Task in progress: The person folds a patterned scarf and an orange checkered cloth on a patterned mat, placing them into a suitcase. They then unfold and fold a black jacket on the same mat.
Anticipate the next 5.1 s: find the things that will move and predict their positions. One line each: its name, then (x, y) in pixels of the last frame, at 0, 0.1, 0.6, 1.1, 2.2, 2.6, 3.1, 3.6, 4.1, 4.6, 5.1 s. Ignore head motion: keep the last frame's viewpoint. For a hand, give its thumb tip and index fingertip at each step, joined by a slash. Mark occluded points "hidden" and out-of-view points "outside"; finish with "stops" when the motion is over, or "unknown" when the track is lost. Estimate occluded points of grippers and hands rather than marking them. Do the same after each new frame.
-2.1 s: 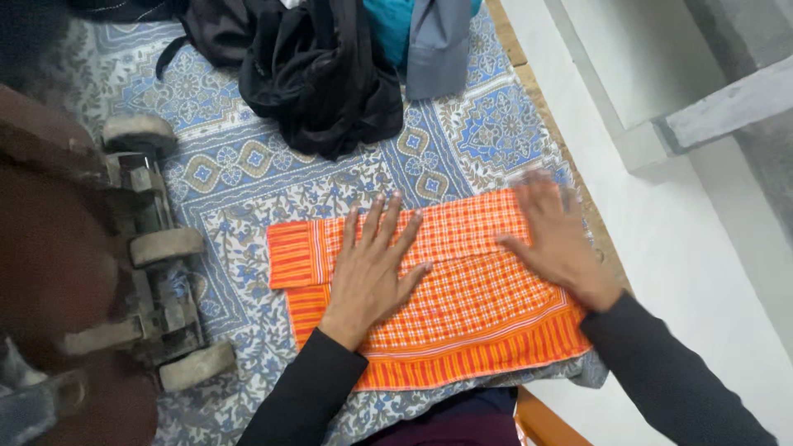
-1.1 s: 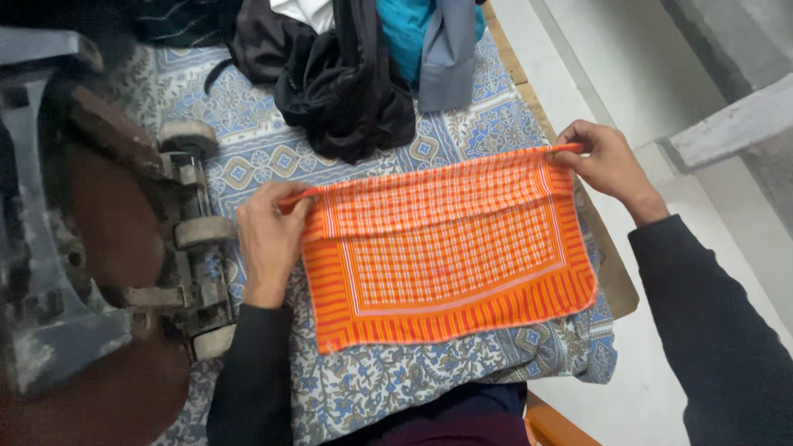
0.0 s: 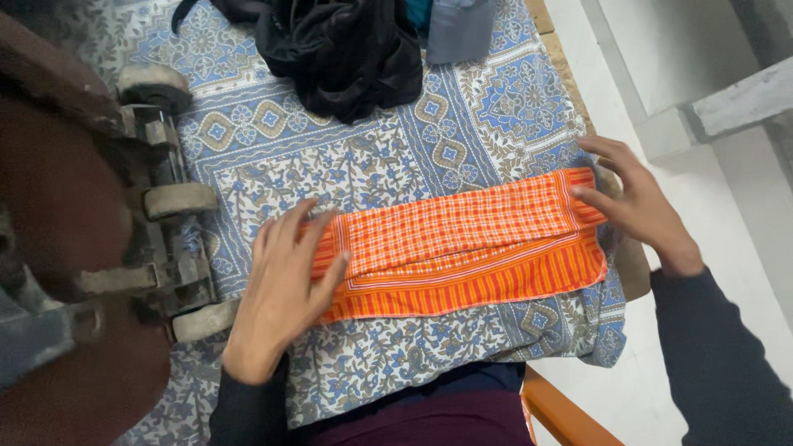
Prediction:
orange checkered cloth: (456, 248) (456, 245) (444, 194) (445, 211) stops
left hand: (343, 257)/(332, 209) (326, 233)/(318, 192) (300, 186)/(295, 182) (320, 276)/(327, 243) (389, 243)/(399, 230) (409, 181)/(407, 175) (367, 194)/(373, 205) (341, 196)/(348, 223) (359, 215)/(367, 239) (358, 218)/(369, 255) (319, 214)/(289, 176)
right hand: (574, 192)/(579, 145) (560, 191)/(557, 156) (584, 159)/(594, 139) (571, 259)/(586, 199) (454, 258)/(474, 207) (437, 259)/(461, 236) (434, 228)/(458, 236) (454, 223)/(486, 251) (451, 206)/(483, 229) (459, 198)/(489, 216) (543, 193)/(562, 160)

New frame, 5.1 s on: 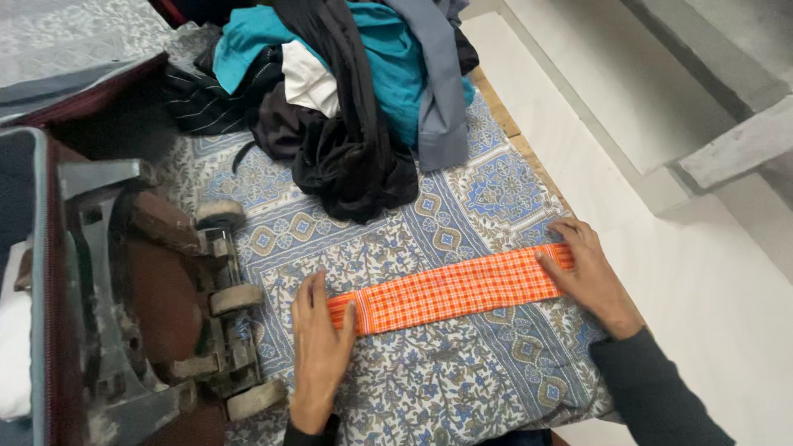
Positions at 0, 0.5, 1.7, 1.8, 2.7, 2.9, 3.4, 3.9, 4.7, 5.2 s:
orange checkered cloth: (454, 290) (450, 282) (435, 294) (430, 296) (428, 280) stops
left hand: (349, 301)/(323, 272) (334, 302)/(327, 293) (357, 313)/(351, 293) (359, 311)/(352, 297) (354, 309)/(344, 300) (361, 306)/(346, 289) (350, 310)/(335, 299) (328, 311)/(330, 292) (341, 344)/(328, 328) (348, 330)/(319, 310)
right hand: (541, 257)/(551, 227) (570, 248)/(577, 249) (534, 255)/(533, 232) (526, 248)/(527, 232) (538, 237)/(542, 222) (539, 234)/(542, 222) (536, 233)/(539, 220) stops

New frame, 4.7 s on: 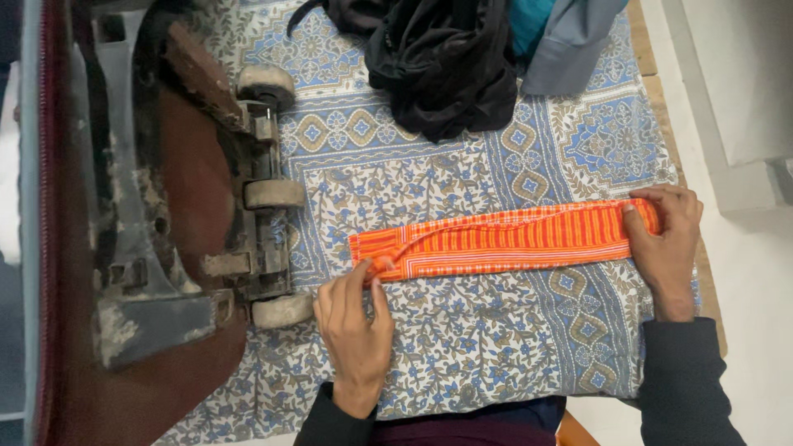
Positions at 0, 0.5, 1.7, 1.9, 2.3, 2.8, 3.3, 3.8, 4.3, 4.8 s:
orange checkered cloth: (506, 240) (506, 240) (518, 242) (538, 251) (530, 245) (568, 253) (572, 237) stops
left hand: (378, 283)/(367, 263) (391, 272)/(364, 242) (385, 268)/(363, 230) (388, 272)/(368, 251) (390, 267)/(364, 223) (460, 253)/(440, 198) (454, 277)/(464, 226) (467, 284)/(460, 228) (469, 288)/(461, 228) (464, 249)/(432, 196)
right hand: (627, 209)/(634, 202) (630, 208)/(636, 201) (687, 229)/(728, 187) (536, 292)/(516, 204) (471, 254)/(445, 198) (491, 242)/(504, 200) (506, 241)/(519, 190) (514, 234)/(516, 190) (451, 272)/(483, 206) (473, 272)/(504, 205)

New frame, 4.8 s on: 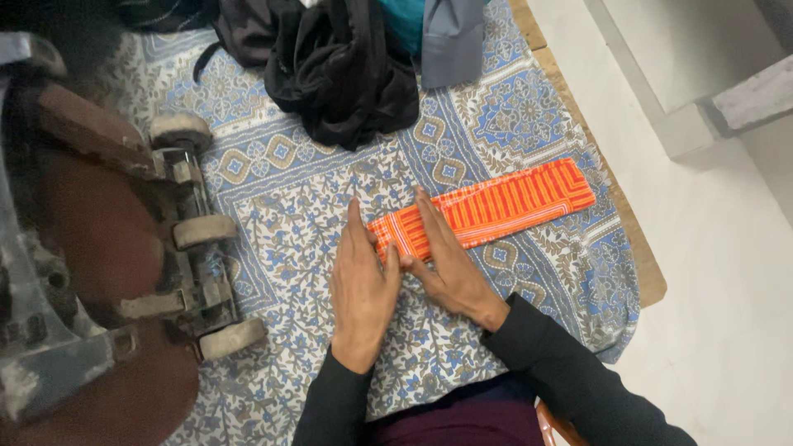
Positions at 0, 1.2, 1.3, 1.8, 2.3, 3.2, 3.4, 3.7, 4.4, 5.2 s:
orange checkered cloth: (481, 211) (507, 196) (499, 199) (527, 197) (565, 181) (576, 186) (556, 177) (475, 185) outside (43, 108)
left hand: (391, 242)/(350, 199) (465, 244)/(471, 198) (467, 244)/(471, 198) (468, 254)/(467, 198) (572, 237)/(597, 157) (577, 220)/(544, 158) (522, 184)/(491, 152) (441, 214)/(396, 122) outside outside
right hand: (402, 261)/(423, 194) (497, 208)/(509, 169) (483, 223)/(499, 177) (468, 255)/(491, 181) (574, 194)/(583, 164) (585, 184)/(587, 155) (597, 171)/(602, 121) (489, 144)/(477, 90) outside (58, 76)/(63, 63)

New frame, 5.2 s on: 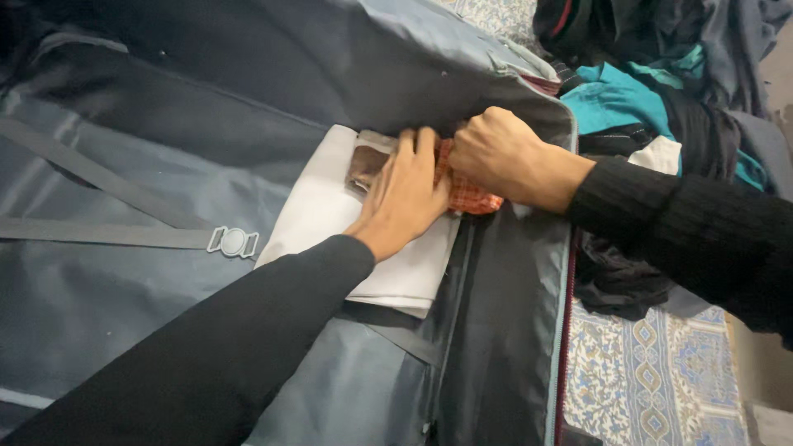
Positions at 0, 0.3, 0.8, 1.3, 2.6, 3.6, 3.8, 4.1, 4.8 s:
orange checkered cloth: (466, 186) (464, 184) (448, 187) (448, 172) hidden hidden hidden hidden hidden
black garment with drawstring: (644, 266) (644, 266) (644, 266) (644, 266) (644, 266) (639, 318) (607, 381) (596, 375) (600, 379)
left hand: (443, 174)/(432, 142) (436, 205)/(441, 174) (440, 232)/(433, 176) (436, 233)/(441, 195) (637, 275)/(627, 225) (618, 377)/(632, 344) (596, 352)/(589, 321) (597, 348)/(593, 316) (603, 349)/(592, 308)
right hand: (476, 169)/(485, 165) (492, 192)/(498, 183) (475, 232)/(481, 222) (440, 263)/(446, 231) (652, 268)/(672, 229) (642, 365)/(619, 348) (653, 338)/(686, 313) (596, 316)/(587, 307) (602, 315)/(594, 309)

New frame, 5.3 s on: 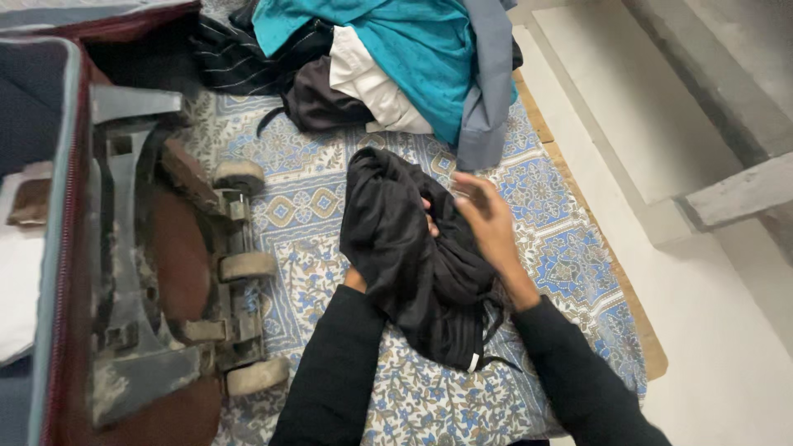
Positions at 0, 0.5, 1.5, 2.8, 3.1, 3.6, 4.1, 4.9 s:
black garment with drawstring: (415, 258) (447, 256) (476, 251) (472, 243) (449, 253) (502, 259) (466, 256) (455, 237)
left hand: (428, 223)/(416, 178) (434, 212)/(403, 163) (500, 357)/(498, 285) (408, 271)/(412, 249) (342, 262)/(370, 243) (338, 260)/(369, 245) (333, 260)/(364, 241) (381, 273)/(342, 228)
right hand: (460, 200)/(458, 175) (447, 261)/(460, 232) (519, 276)/(524, 239) (424, 288)/(411, 238) (472, 263)/(499, 206) (687, 161)/(708, 136) (495, 234)/(488, 211) (464, 168)/(486, 132)

